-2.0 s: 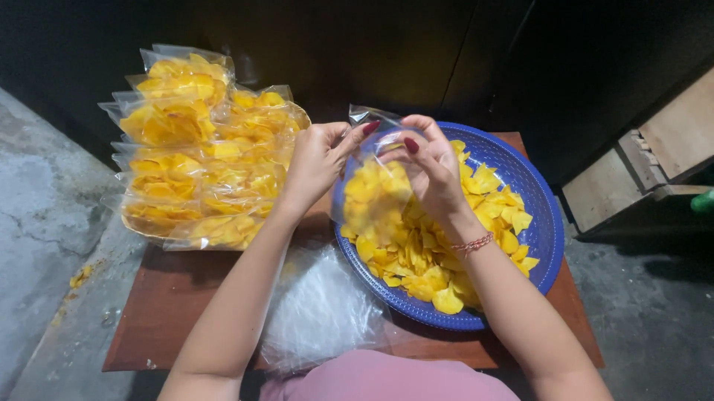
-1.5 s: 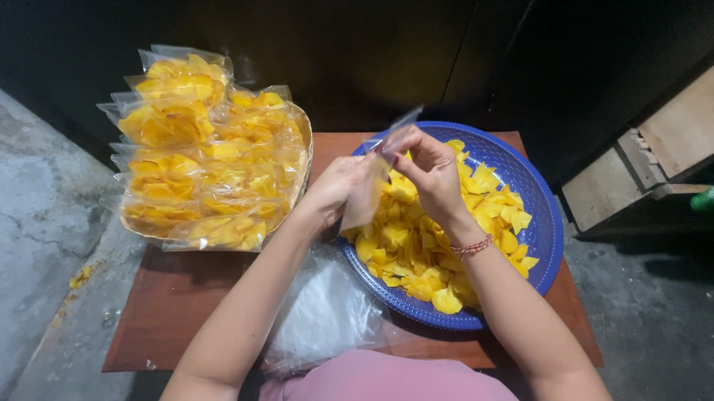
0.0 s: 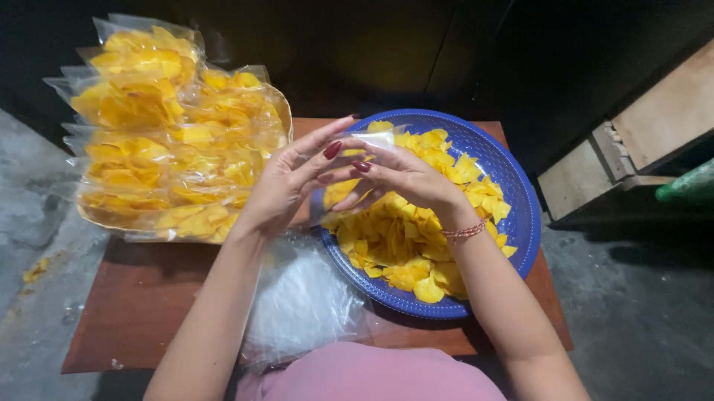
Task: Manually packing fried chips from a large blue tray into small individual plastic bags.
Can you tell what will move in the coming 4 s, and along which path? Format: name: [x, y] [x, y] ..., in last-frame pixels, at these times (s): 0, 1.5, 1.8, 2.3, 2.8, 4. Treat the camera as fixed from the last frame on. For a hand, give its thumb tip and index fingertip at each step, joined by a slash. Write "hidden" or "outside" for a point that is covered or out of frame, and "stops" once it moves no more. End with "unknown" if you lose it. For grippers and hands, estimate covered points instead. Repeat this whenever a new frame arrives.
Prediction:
clear plastic bag: [348, 176] [353, 190] [352, 191] [342, 188] [333, 177] [345, 216]
handful of yellow chips: hidden [457, 167] [415, 141] [354, 156] [328, 189] [339, 224]
left hand: [333, 152]/[349, 119] [304, 166]/[337, 155] [308, 168]/[344, 157] [307, 165]/[349, 157] [285, 162]/[330, 153] [321, 182]/[347, 154]
right hand: [362, 167]/[330, 147] [440, 176]/[435, 150] [390, 153]/[387, 142] [358, 148]/[344, 138] [390, 128]/[385, 105] [356, 222]/[357, 211]

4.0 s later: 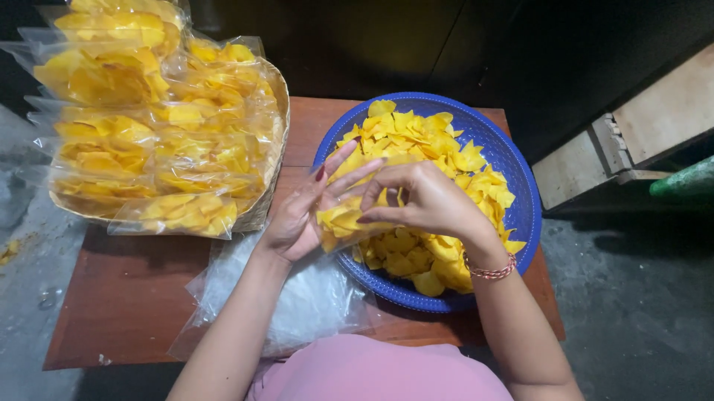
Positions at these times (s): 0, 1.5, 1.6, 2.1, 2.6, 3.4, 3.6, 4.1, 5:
clear plastic bag: [351, 212] [358, 210] [358, 210] [353, 207] [352, 209] [350, 164] [352, 167] [346, 148] [342, 138]
handful of yellow chips: [344, 219] [348, 219] [347, 218] [346, 215] [347, 218] [342, 189] [342, 191] [338, 177] [332, 165]
left hand: [326, 174]/[353, 143] [337, 186]/[359, 166] [334, 182]/[358, 161] [334, 177]/[361, 153] [339, 186]/[364, 155] [315, 168]/[328, 130] [324, 174]/[340, 138] [337, 185]/[348, 148] [336, 176]/[342, 150]
right hand: [364, 219]/[365, 207] [369, 182]/[358, 164] [379, 177]/[365, 159] [366, 203]/[347, 193] [379, 199]/[354, 187] [443, 146]/[448, 132] [436, 149]/[439, 138] [427, 155]/[429, 145] [428, 142]/[425, 116]

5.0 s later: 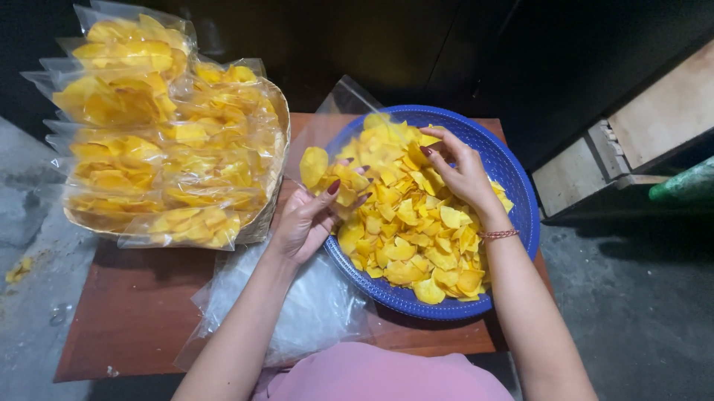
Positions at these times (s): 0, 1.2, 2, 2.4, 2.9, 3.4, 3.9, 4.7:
clear plastic bag: [341, 150] [367, 183] [357, 192] [344, 167] [335, 159] [338, 162] [370, 167] [364, 163]
handful of yellow chips: [332, 176] [360, 202] hidden hidden hidden hidden hidden hidden
few yellow chips: [427, 149] [379, 153] [349, 178] hidden hidden hidden hidden hidden
left hand: [336, 187]/[342, 162] [344, 194]/[353, 164] [337, 204]/[355, 207] [315, 169]/[345, 153] [347, 197]/[343, 166] [354, 204]/[351, 163] [352, 199]/[354, 167] [350, 199]/[355, 165]
right hand: [425, 152]/[421, 127] [395, 153]/[382, 150] [370, 183]/[359, 178] [438, 114]/[424, 96] [394, 160]/[386, 160] [376, 191]/[378, 184] [393, 161]/[392, 169] [387, 168]/[387, 169]

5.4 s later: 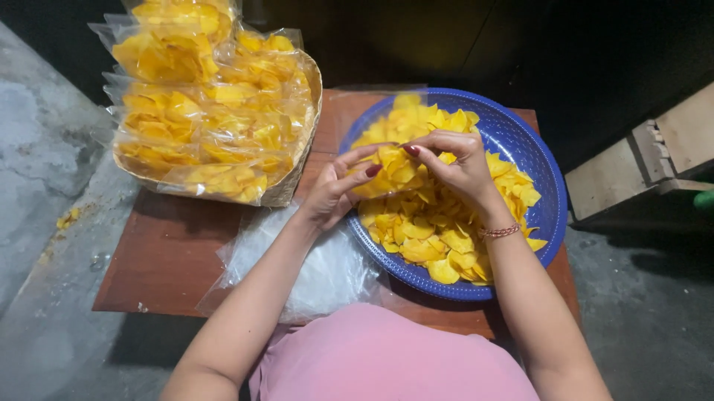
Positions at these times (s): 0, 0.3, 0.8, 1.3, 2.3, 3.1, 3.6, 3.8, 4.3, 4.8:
clear plastic bag: [385, 150] [384, 155] [378, 165] [384, 166] [396, 152] [395, 157] [399, 157] [402, 157] [403, 182] [406, 177]
left hand: [378, 171]/[382, 145] [382, 173]/[386, 147] [385, 176]/[384, 153] [379, 176]/[390, 155] [383, 172]/[384, 148] [382, 171]/[384, 152] [373, 150]/[389, 142] [377, 153]/[397, 147] [362, 153]/[383, 148] [383, 175]/[388, 148]
right hand: [410, 146]/[405, 150] [409, 152]/[405, 158] [409, 154]/[406, 163] [411, 150]/[406, 156] [411, 152]/[404, 152] [413, 149]/[405, 150] [426, 158]/[408, 142] [432, 166]/[417, 148] [452, 172]/[424, 170] [454, 167]/[424, 157]

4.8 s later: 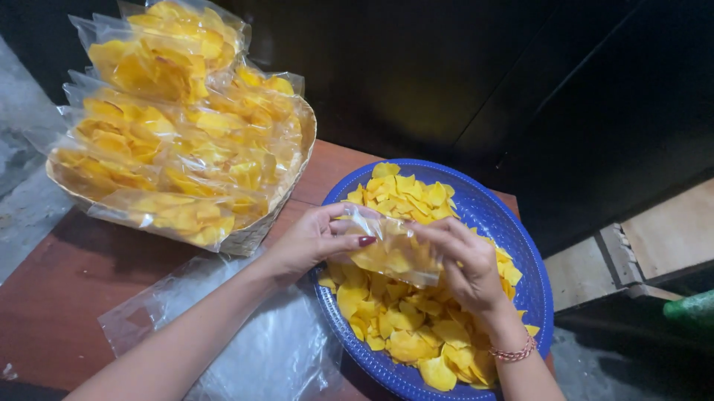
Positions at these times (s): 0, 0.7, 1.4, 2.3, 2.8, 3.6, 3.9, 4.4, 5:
clear plastic bag: [390, 247] [389, 250] [408, 259] [328, 133] [82, 65] [138, 79] [139, 93] stops
clear plastic bag: hidden hidden hidden hidden hidden hidden hidden [284, 345] [375, 285]
left hand: [368, 242]/[377, 213] [366, 217]/[386, 222] [375, 251]/[396, 239] [249, 156]/[255, 127] [45, 68]/[26, 46] [88, 71]/[55, 34] [54, 58]/[32, 49] [144, 100]/[152, 92] [348, 245]/[344, 254]
right hand: [447, 246]/[415, 229] [432, 232]/[430, 255] [425, 265]/[416, 266] outside/[235, 363] outside/[230, 353] outside/[232, 354] outside/[237, 356] [336, 343]/[301, 318] [420, 252]/[427, 209]

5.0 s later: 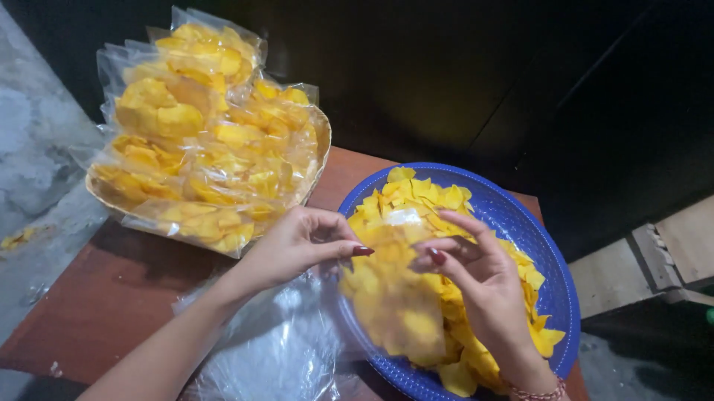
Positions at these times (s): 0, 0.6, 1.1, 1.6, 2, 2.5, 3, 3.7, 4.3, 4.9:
clear plastic bag: [390, 287] [408, 261] [390, 238] [392, 240] [393, 263] [401, 310] [401, 303] [394, 311] [380, 324] [370, 323]
clear plastic bag: [388, 290] [383, 258] [246, 345] [268, 326] hidden hidden hidden hidden hidden hidden
left hand: [363, 248]/[359, 257] [329, 241]/[349, 233] [233, 293]/[238, 305] [236, 298]/[228, 255] [378, 239]/[389, 194] [393, 239]/[372, 267] [394, 256]/[395, 248] [398, 252]/[382, 268] [379, 227]/[400, 244] [392, 250]/[399, 260]
right hand: [435, 255]/[442, 211] [438, 252]/[440, 233] [453, 237]/[443, 223] [447, 242]/[442, 222] [436, 257]/[438, 220] [427, 256]/[419, 248] [436, 249]/[430, 262] [405, 275]/[405, 257] [396, 297]/[400, 298] [377, 310]/[378, 300]

